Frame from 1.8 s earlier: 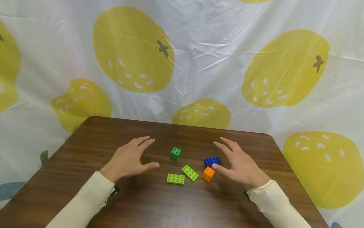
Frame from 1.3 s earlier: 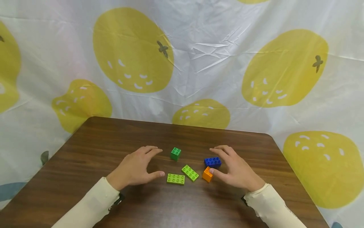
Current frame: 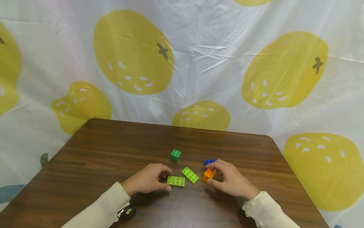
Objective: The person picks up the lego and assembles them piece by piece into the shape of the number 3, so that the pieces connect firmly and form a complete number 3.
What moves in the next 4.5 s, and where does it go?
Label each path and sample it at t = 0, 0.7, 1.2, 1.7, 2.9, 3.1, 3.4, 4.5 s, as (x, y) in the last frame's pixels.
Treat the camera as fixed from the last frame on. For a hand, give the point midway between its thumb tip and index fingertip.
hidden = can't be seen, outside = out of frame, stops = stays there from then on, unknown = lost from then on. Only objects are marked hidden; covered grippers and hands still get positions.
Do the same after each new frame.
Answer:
orange square lego brick: (208, 176) (208, 177) (208, 174) (206, 172) (191, 172) (189, 173) (186, 175) (182, 178)
right hand: (207, 171) (210, 173) (210, 170) (207, 168) (192, 168) (191, 169) (188, 170) (184, 173)

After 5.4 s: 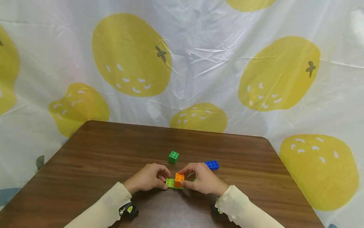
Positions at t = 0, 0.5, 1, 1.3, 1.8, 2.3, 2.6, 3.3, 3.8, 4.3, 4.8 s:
right hand: (182, 175) (182, 176) (181, 176) (182, 175) (187, 171) (189, 169) (195, 165) (203, 160) (207, 159) (210, 159) (211, 160)

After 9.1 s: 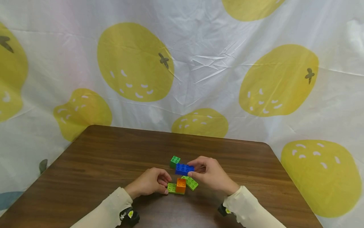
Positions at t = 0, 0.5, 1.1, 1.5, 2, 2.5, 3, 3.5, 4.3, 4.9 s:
blue rectangular lego brick: (184, 169) (181, 173) (178, 175) (176, 178) stops
left hand: (173, 183) (172, 183) (172, 183) (172, 184) (171, 184) (171, 184) (172, 184) (174, 180) (175, 176) (174, 175)
right hand: (189, 166) (186, 170) (183, 172) (181, 176) stops

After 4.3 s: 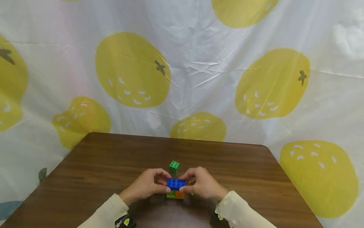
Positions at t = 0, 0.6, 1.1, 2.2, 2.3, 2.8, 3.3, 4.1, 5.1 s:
right hand: (182, 182) (182, 182) (182, 180) (185, 166) (185, 165) (185, 164) (185, 166) (182, 162) (177, 163)

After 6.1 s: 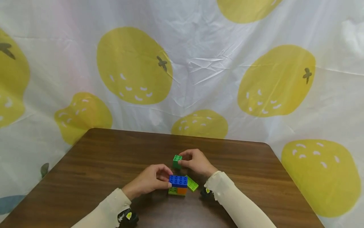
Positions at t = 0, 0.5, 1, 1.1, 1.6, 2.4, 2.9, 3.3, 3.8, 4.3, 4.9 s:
green square lego brick: (177, 161) (178, 160) (178, 160) (179, 161) (179, 163) (181, 168) (182, 172) (182, 176) stops
right hand: (180, 157) (181, 155) (182, 156) (182, 157) (182, 159) (185, 163) (185, 167) stops

